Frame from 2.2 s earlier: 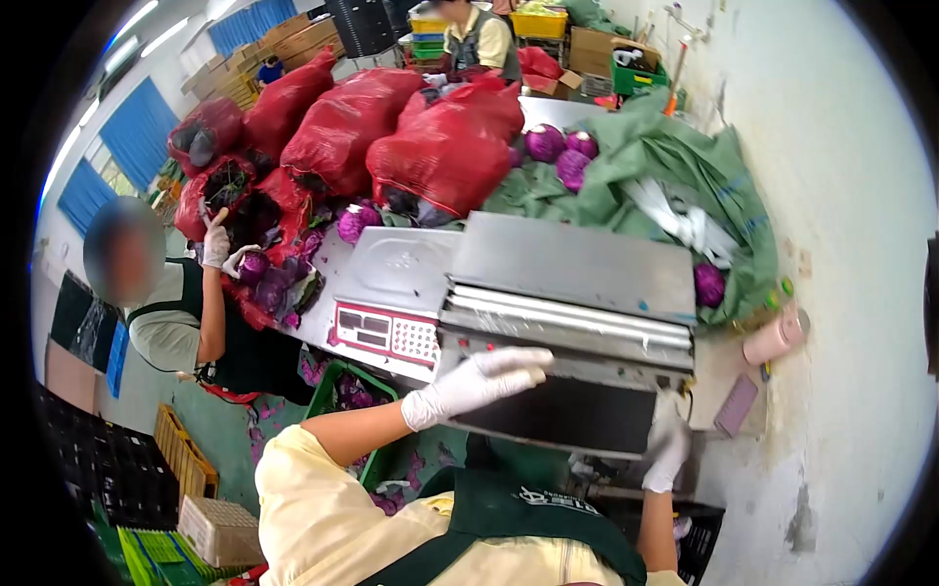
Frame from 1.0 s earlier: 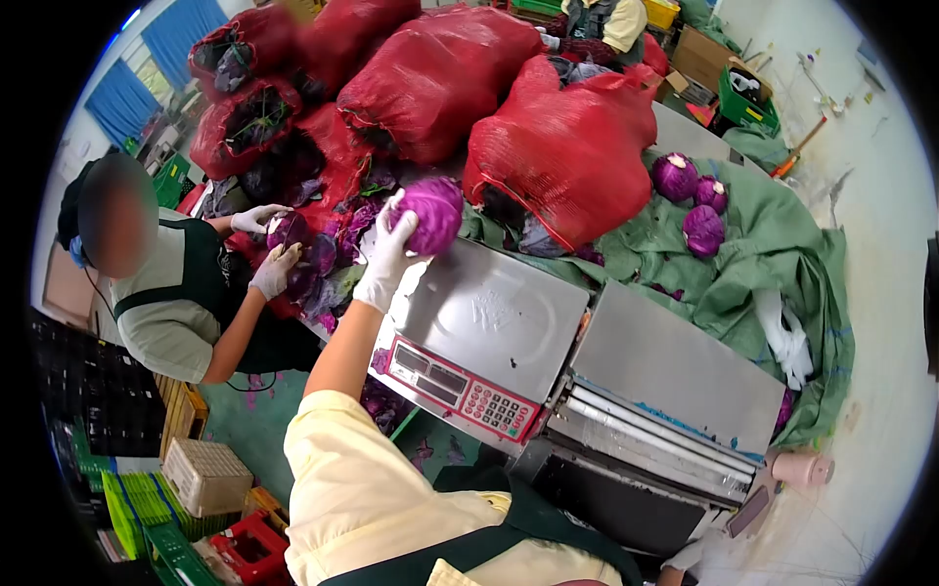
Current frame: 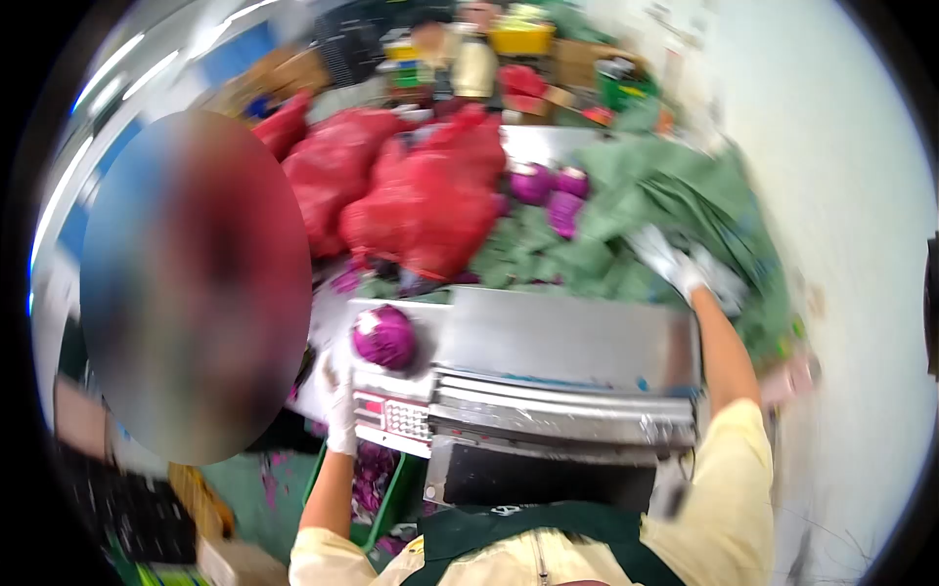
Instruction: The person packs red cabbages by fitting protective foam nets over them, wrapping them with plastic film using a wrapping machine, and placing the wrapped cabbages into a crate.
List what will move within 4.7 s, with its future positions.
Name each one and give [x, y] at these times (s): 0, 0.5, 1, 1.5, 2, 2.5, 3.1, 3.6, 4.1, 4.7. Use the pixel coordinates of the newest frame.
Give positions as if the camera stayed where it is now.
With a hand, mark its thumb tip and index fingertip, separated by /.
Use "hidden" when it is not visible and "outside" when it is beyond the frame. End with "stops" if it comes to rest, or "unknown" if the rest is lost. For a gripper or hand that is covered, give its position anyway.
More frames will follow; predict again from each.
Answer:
red cabbage: [384, 337] [384, 337] [384, 337] [384, 337] [384, 337] [384, 337] [384, 337] [365, 375] [333, 445] [412, 434]
white foam net sleeve: hidden [669, 265] [571, 443] [531, 430] [470, 491] [369, 470] [361, 312] [354, 366] [330, 441] [406, 430]
left hand: [345, 367]/[326, 352] [423, 368]/[417, 346] [549, 452]/[537, 404] [502, 464]/[509, 450] [413, 411]/[425, 407] [350, 378]/[351, 378] [324, 311]/[327, 315] [331, 355]/[351, 347] [317, 390]/[358, 396] [342, 401]/[384, 380]
right hand: [670, 267]/[670, 260] [711, 269]/[712, 275] [610, 421]/[582, 422] [553, 381]/[549, 393] [432, 408]/[427, 392] [372, 395]/[374, 396] [387, 281]/[407, 292] [378, 328]/[375, 331] [325, 394]/[333, 396] [462, 381]/[422, 361]

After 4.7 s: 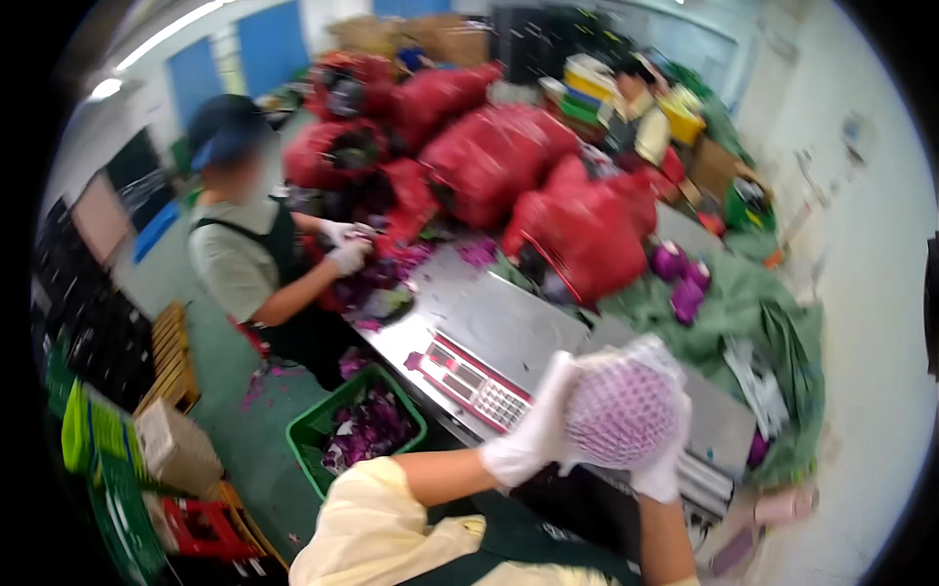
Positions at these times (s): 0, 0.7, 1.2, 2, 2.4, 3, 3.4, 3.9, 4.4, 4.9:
red cabbage: [621, 412] [695, 402] [699, 402] [699, 402] [703, 425] [641, 519] [625, 562] [583, 579] outside outside
white foam net sleeve: [624, 406] [695, 401] [700, 400] [700, 400] [703, 425] [641, 519] [625, 562] [583, 579] outside outside
clear plastic film sheet: hidden hidden [674, 450] [714, 391] [700, 424] [638, 515] [615, 557] [581, 578] outside outside
left hand: [576, 360]/[612, 358] [701, 386]/[689, 356] [651, 410]/[680, 373] [685, 386]/[703, 328] [697, 398]/[685, 401] [580, 507]/[574, 505] [545, 498]/[545, 510] [578, 548]/[576, 556] [596, 547]/[594, 580] outside
right hand: [681, 383]/[643, 357] [727, 381]/[713, 371] [730, 428]/[739, 407] [774, 390]/[774, 379] [711, 460]/[711, 418] [693, 538]/[669, 536] [689, 567]/[672, 580] [622, 563]/[619, 555] outside outside

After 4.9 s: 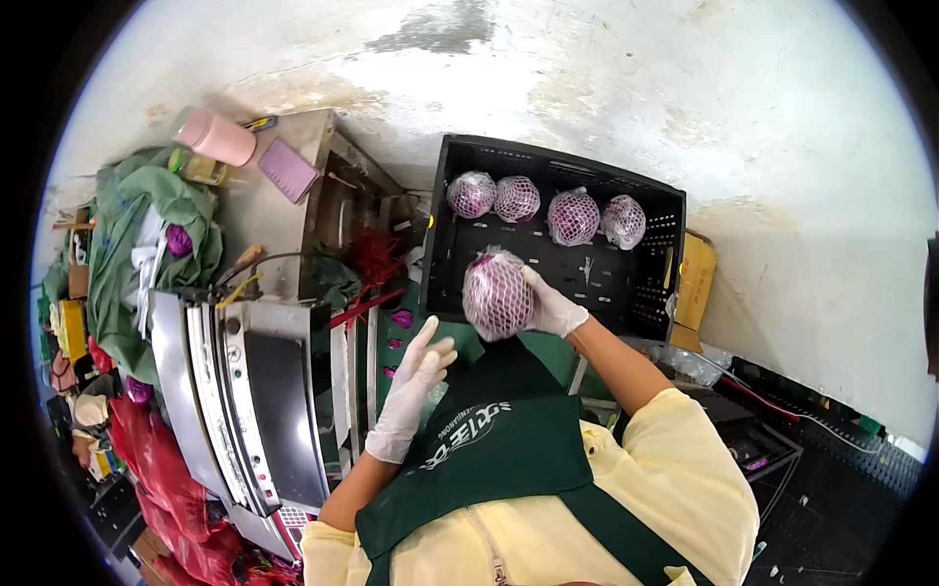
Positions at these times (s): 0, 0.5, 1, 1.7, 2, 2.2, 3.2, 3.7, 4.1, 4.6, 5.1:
red cabbage: [499, 294] [464, 238] hidden hidden hidden hidden hidden hidden hidden hidden hidden
red cabbage: [142, 373] [142, 373] [142, 373] [140, 364] [149, 376] [149, 460] [235, 533] [241, 531] [241, 531] [241, 531] [250, 528]
white foam net sleeve: [499, 294] [464, 238] hidden hidden hidden hidden hidden hidden hidden hidden hidden
white foam net sleeve: hidden hidden [150, 287] [150, 287] [150, 287] [150, 287] [120, 384] [210, 467] [266, 499] [244, 535] [246, 516]
clear plastic film sheet: [499, 294] [465, 239] hidden hidden hidden hidden hidden hidden hidden hidden hidden
left hand: [432, 351]/[431, 323] [388, 360]/[396, 348] [223, 484]/[212, 462] [127, 358]/[146, 389] [132, 390]/[146, 386] [134, 471]/[138, 466] [219, 542]/[207, 553] [195, 511]/[192, 500] [223, 530]/[226, 531] [254, 572]/[255, 567] [260, 538]/[260, 535]
right hand: [526, 266]/[493, 274] [459, 252]/[482, 217] [308, 264]/[314, 253] [331, 256]/[340, 267] [318, 269]/[322, 276] [289, 286]/[294, 290] [111, 404]/[106, 401] [181, 488]/[189, 489] [216, 508]/[212, 505] [230, 533]/[233, 519] [221, 517]/[228, 516]

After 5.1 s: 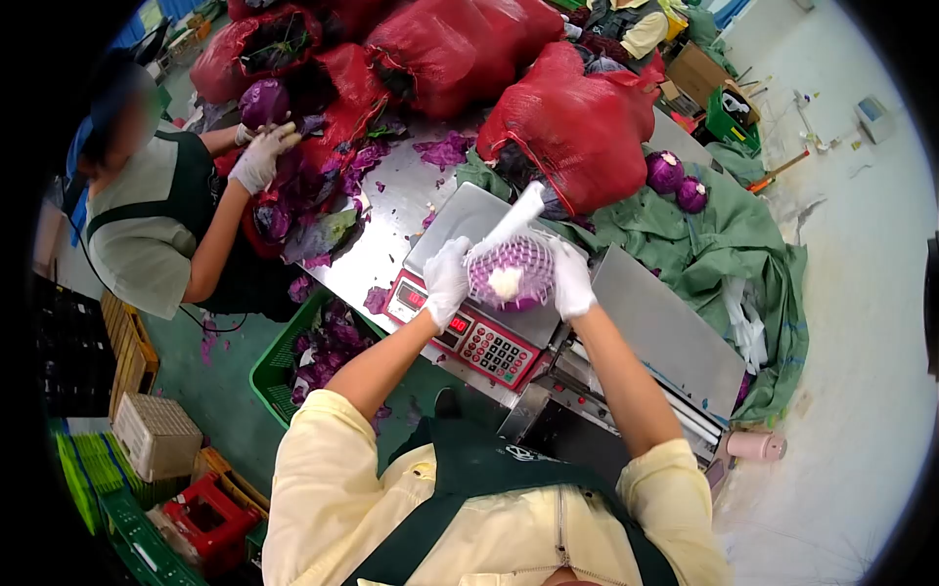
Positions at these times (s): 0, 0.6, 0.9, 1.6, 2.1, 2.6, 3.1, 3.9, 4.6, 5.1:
red cabbage: [511, 274] [566, 476] [637, 514] [694, 363] [693, 361] [693, 361] [639, 468] [572, 502] [582, 558] [587, 564]
white foam net sleeve: [511, 258] [572, 473] [625, 508] [690, 362] [692, 361] [692, 361] [638, 468] [571, 501] [581, 558] [586, 563]
clear plastic film sheet: hidden hidden hidden hidden [664, 411] [715, 359] [651, 462] [580, 505] [595, 564] [596, 571]
left hand: [474, 252]/[473, 250] [581, 394]/[605, 418] [642, 446]/[659, 434] [703, 340]/[699, 321] [608, 372]/[630, 374] [678, 384]/[722, 331] [655, 423]/[648, 450] [551, 483]/[548, 493] [588, 490]/[594, 490] [648, 569]/[643, 550]
right hand: [549, 240]/[538, 242] [634, 492]/[601, 474] [662, 497]/[644, 469] [740, 332]/[720, 327] [704, 440]/[701, 427] [739, 366]/[749, 347] [672, 493]/[652, 479] [603, 517]/[604, 510] [633, 544]/[614, 542] [620, 576]/[610, 557]

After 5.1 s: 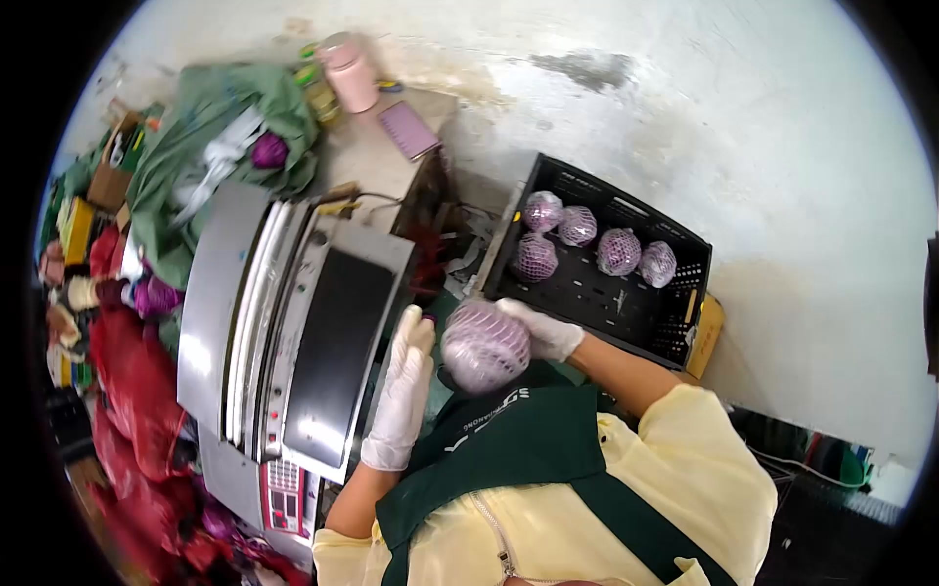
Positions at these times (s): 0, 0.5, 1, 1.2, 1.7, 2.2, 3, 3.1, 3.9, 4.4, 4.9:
red cabbage: [486, 346] [575, 266] hidden hidden hidden hidden hidden hidden hidden hidden hidden
large red cabbage: hidden hidden [163, 288] [163, 288] [170, 272] [145, 325] [201, 487] [202, 485] [206, 481] [201, 482] [203, 472]
white foam net sleeve: [486, 346] [575, 266] hidden hidden hidden hidden hidden hidden hidden hidden hidden
clear plastic film sheet: [486, 346] [576, 263] hidden hidden hidden hidden hidden hidden hidden hidden hidden
left hand: [410, 345]/[416, 313] [467, 319]/[477, 322] [271, 405]/[259, 385] [158, 390]/[153, 382] [178, 269]/[155, 254] [128, 327]/[140, 324] [214, 482]/[189, 474] [211, 480]/[188, 473] [234, 553]/[221, 555] [194, 485]/[180, 488] [190, 466]/[177, 473]
right hand: [500, 301]/[471, 315] [579, 250]/[584, 245] [411, 213]/[408, 212] [396, 217]/[388, 227] [399, 218]/[397, 228] [403, 220]/[402, 233] [403, 215]/[401, 225] [402, 215]/[399, 225] [404, 209]/[400, 217] [192, 184]/[192, 183] [202, 199]/[199, 197]

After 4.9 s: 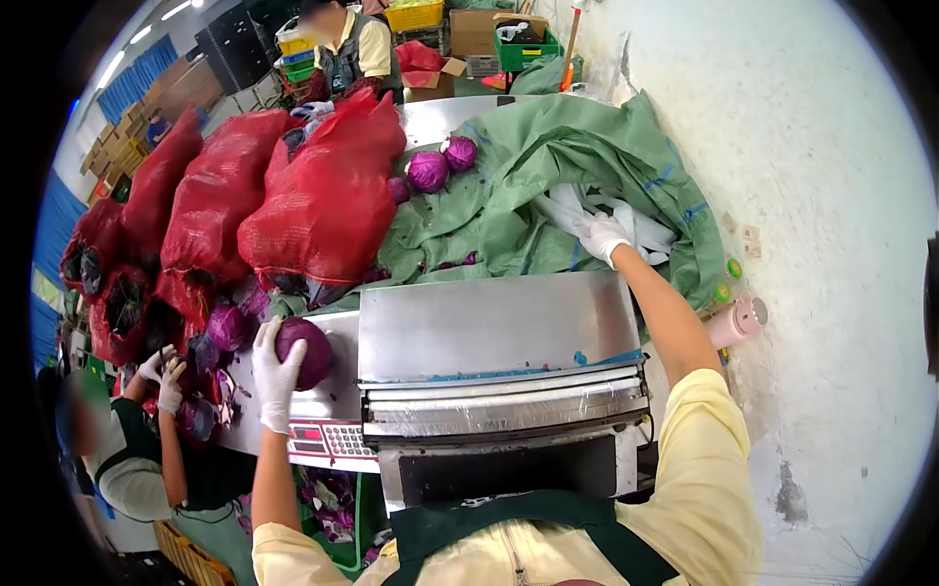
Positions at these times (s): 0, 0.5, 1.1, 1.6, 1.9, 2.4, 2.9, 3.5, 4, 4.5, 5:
large red cabbage: [298, 353] [292, 360] [300, 360] [300, 360] [300, 360] [300, 360] [300, 360] [300, 360] [333, 355] [323, 488] [427, 541]
white foam net sleeve: hidden hidden [575, 222] [510, 346] [520, 402] [519, 513] [397, 534] [351, 453] [318, 351] [308, 491] [399, 546]
left hand: [301, 343]/[278, 320] [305, 376]/[266, 346] [276, 385]/[268, 369] [448, 379]/[442, 353] [516, 410]/[521, 412] [443, 459]/[437, 439] [321, 460]/[322, 452] [323, 454]/[332, 452] [283, 377]/[283, 371] [275, 438]/[311, 435] [325, 499]/[344, 480]
right hand: [580, 234]/[576, 223] [580, 232]/[579, 227] [591, 235]/[596, 230] [578, 331]/[568, 322] [553, 383]/[544, 354] [489, 485]/[494, 490] [363, 453]/[361, 449] [343, 368]/[344, 378] [331, 314]/[336, 324] [302, 451]/[305, 476] [424, 509]/[402, 502]

